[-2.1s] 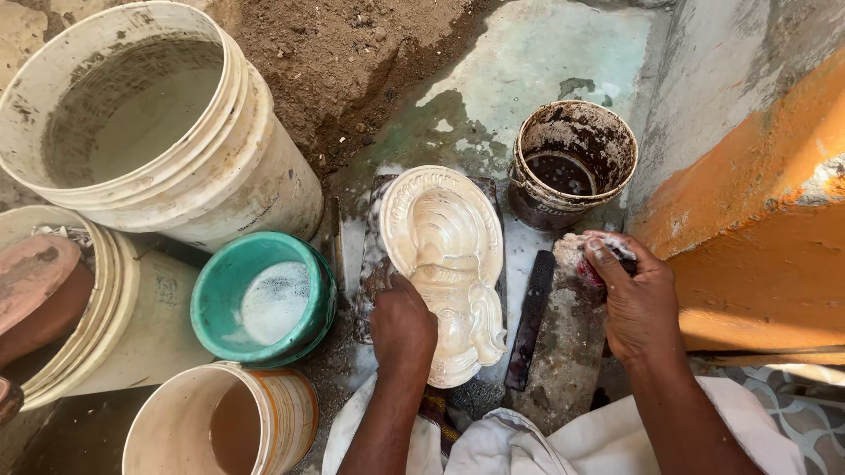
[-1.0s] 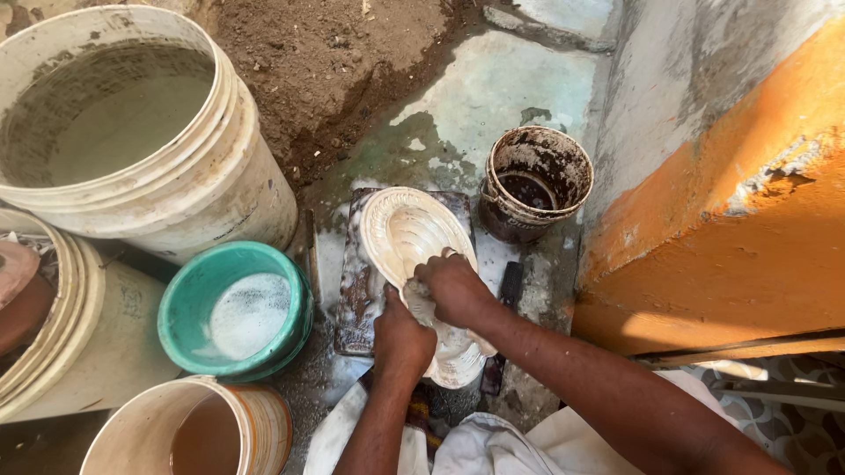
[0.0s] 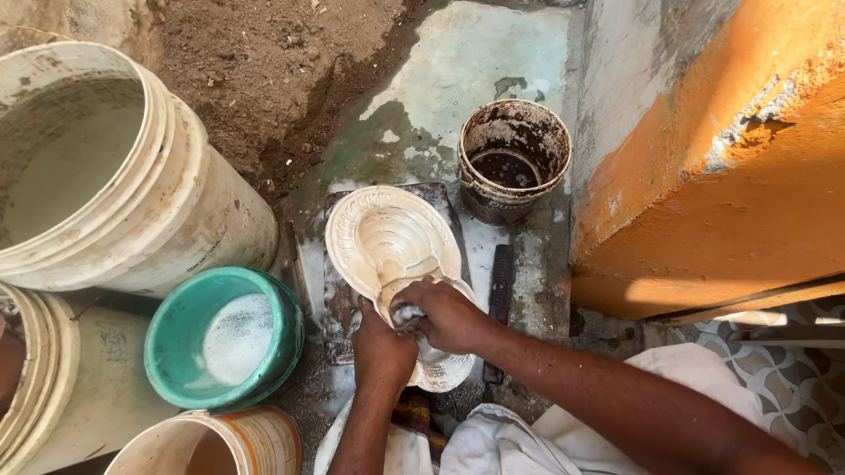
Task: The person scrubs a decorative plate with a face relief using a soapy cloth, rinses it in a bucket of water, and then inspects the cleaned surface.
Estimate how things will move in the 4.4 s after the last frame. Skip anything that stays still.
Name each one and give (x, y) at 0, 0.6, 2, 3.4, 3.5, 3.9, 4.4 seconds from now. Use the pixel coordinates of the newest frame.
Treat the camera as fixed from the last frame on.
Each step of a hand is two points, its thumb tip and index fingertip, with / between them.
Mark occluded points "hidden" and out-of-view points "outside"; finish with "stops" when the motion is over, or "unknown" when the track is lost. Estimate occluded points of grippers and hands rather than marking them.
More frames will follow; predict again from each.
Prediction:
cream plate with face relief: (404, 274) (394, 274) (412, 263) (416, 268) (418, 279) (429, 284) (422, 274)
soapy scrubbing cloth: (407, 314) (399, 311) (410, 291) (413, 298) (425, 311) hidden hidden
left hand: (405, 336)/(369, 301) (395, 338)/(362, 304) (408, 324)/(382, 295) (408, 338)/(375, 294) (411, 334)/(374, 290) (422, 331)/(381, 286) (427, 320)/(378, 278)
right hand: (414, 324)/(396, 300) (423, 312)/(416, 301) (414, 309)/(402, 288) (435, 302)/(414, 287) (433, 319)/(416, 306) (456, 335)/(432, 331) (461, 336)/(436, 321)

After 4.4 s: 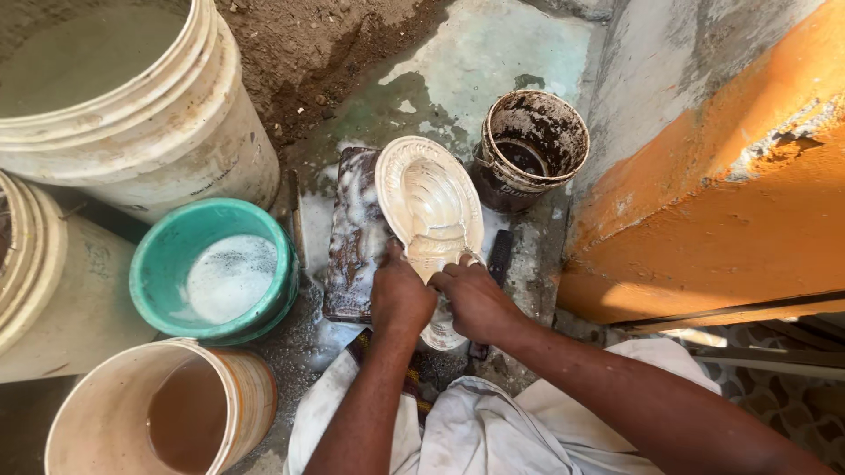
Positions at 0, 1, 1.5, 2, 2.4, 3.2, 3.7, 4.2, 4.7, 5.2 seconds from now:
soapy scrubbing cloth: hidden (441, 310) (442, 305) hidden hidden hidden hidden hidden (443, 280) (462, 280)
left hand: (431, 287)/(388, 237) (427, 289)/(388, 241) (426, 281)/(388, 237) (421, 273)/(403, 248) (419, 264)/(405, 244) (421, 267)/(404, 245) (418, 269)/(405, 247) (419, 268)/(401, 243) (417, 274)/(396, 242) (419, 264)/(402, 244)
right hand: (460, 309)/(438, 290) (465, 305)/(441, 289) (445, 309)/(432, 281) (441, 294)/(428, 272) (459, 303)/(437, 284) (454, 305)/(439, 275) (451, 292)/(439, 274) (454, 292)/(441, 270) (455, 273)/(436, 256) (468, 301)/(450, 285)

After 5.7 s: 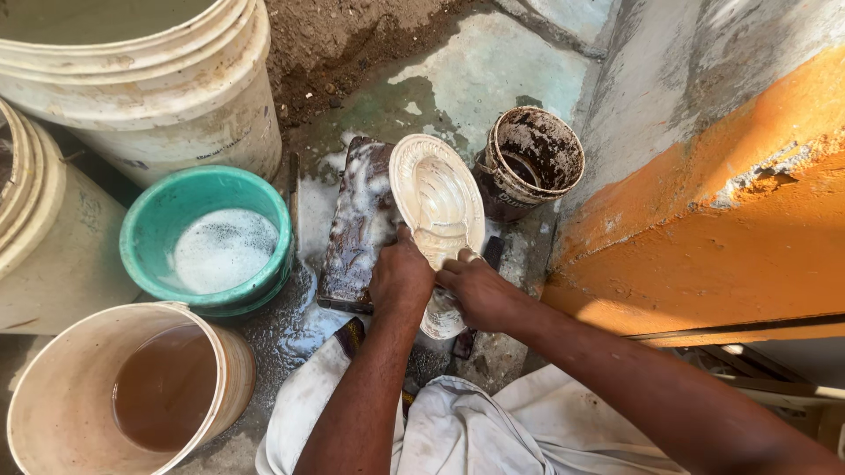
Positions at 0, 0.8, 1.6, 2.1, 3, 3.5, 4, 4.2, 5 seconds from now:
cream plate with face relief: (440, 232) (438, 221) (439, 235) (408, 219) (410, 231) (422, 243) (414, 242) (413, 236) (411, 230)
soapy scrubbing cloth: (448, 267) (443, 257) (536, 243) (410, 250) (422, 271) (429, 284) (408, 284) (396, 293) (396, 282)
left hand: (412, 245)/(402, 233) (419, 255)/(404, 230) (416, 261)/(395, 235) (387, 266)/(380, 271) (391, 283)/(388, 279) (421, 314)/(387, 285) (430, 315)/(400, 303) (437, 317)/(423, 311) (432, 323)/(401, 303)
right hand: (453, 295)/(439, 276) (471, 261)/(454, 251) (535, 239)/(535, 218) (426, 269)/(421, 244) (426, 287)/(412, 263) (423, 285)/(412, 266) (404, 275)/(412, 264) (395, 297)/(401, 279) (401, 270)/(405, 257)

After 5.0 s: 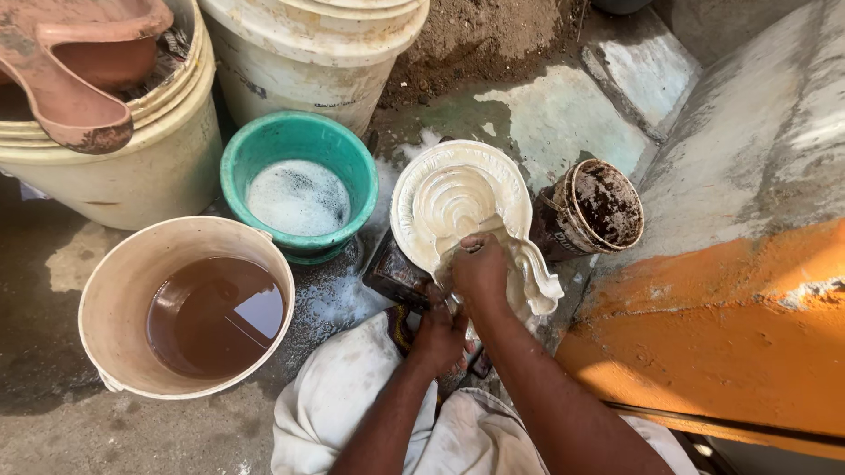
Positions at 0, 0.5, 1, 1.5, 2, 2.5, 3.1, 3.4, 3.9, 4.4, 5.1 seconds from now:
cream plate with face relief: (467, 230) (456, 221) (466, 224) (458, 225) (470, 241) (514, 235) (509, 219) (507, 232) (503, 231) (503, 224) (506, 213)
soapy scrubbing cloth: (449, 269) (438, 264) (447, 265) (441, 266) (593, 323) (558, 263) (530, 244) hidden hidden hidden (516, 242)
left hand: (463, 318)/(433, 293) (454, 311)/(419, 289) (460, 318)/(437, 297) (455, 319)/(429, 298) (450, 300)/(423, 274) (491, 245)/(474, 231) (502, 247)/(477, 202) (498, 253)/(473, 201) (498, 246)/(473, 196) (500, 243)/(475, 190) (501, 239)/(478, 185)
right hand: (458, 260)/(464, 250) (452, 250)/(461, 243) (460, 248)/(467, 240) (454, 244)/(463, 238) (598, 319)/(621, 288) (546, 270)/(556, 247) (520, 253)/(528, 244) (515, 267)/(519, 249) (504, 266)/(507, 253) (507, 265)/(504, 249) (511, 240)/(515, 238)

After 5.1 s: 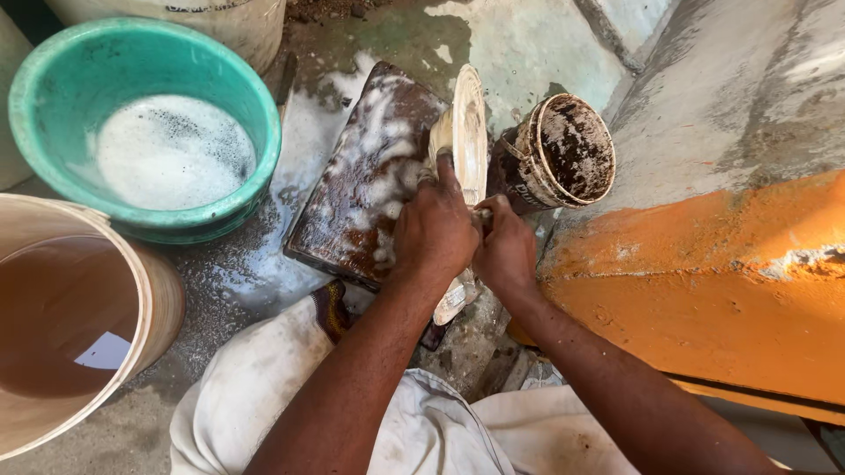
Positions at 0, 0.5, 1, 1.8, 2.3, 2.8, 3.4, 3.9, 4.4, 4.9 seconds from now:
cream plate with face relief: (469, 187) (470, 190) (466, 203) (474, 194) (447, 204) (437, 202) (459, 202) (456, 219) stops
soapy scrubbing cloth: (482, 219) (481, 211) (479, 233) (480, 211) (564, 271) (565, 253) (546, 251) (497, 287) (428, 300) (434, 296)
left hand: (462, 220)/(432, 151) (454, 222)/(432, 156) (450, 223)/(425, 153) (457, 223)/(423, 152) (413, 208)/(407, 161) (414, 196)/(414, 147) (437, 189)/(410, 151) (394, 249)/(392, 229) (403, 253)/(398, 220) (404, 250)/(396, 210)
right hand: (476, 217)/(481, 213) (474, 217)/(482, 214) (474, 237)/(483, 221) (467, 215)/(479, 214) (567, 257)/(561, 254) (558, 250)/(567, 238) (540, 259)/(551, 238) (489, 297)/(491, 264) (431, 310)/(441, 284) (427, 295)/(435, 274)

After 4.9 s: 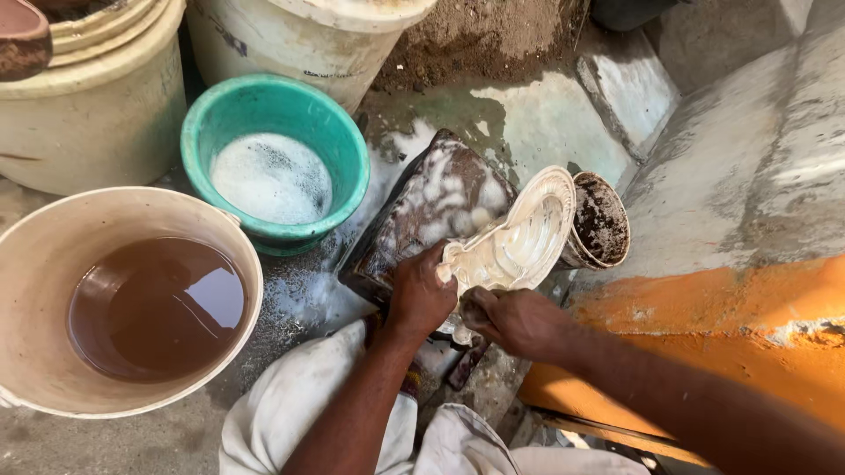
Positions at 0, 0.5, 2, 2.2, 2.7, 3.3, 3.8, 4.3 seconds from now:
cream plate with face relief: (508, 251) (509, 242) (512, 255) (511, 256) (469, 249) (600, 330) (515, 241) (478, 224)
soapy scrubbing cloth: (474, 314) (469, 310) (474, 293) (513, 328) (590, 348) (596, 346) (601, 345) (596, 336)
left hand: (455, 267)/(454, 231) (456, 267)/(452, 230) (447, 265)/(448, 236) (446, 256)/(448, 235) (407, 287)/(381, 263) (416, 276)/(402, 249) (450, 285)/(452, 260) (442, 261)/(424, 226)
right hand: (469, 312)/(476, 294) (464, 304)/(471, 285) (460, 293)/(466, 299) (530, 316)/(517, 322) (605, 332)/(595, 335) (629, 329)/(614, 329) (617, 333)/(603, 331) (605, 328)/(595, 319)

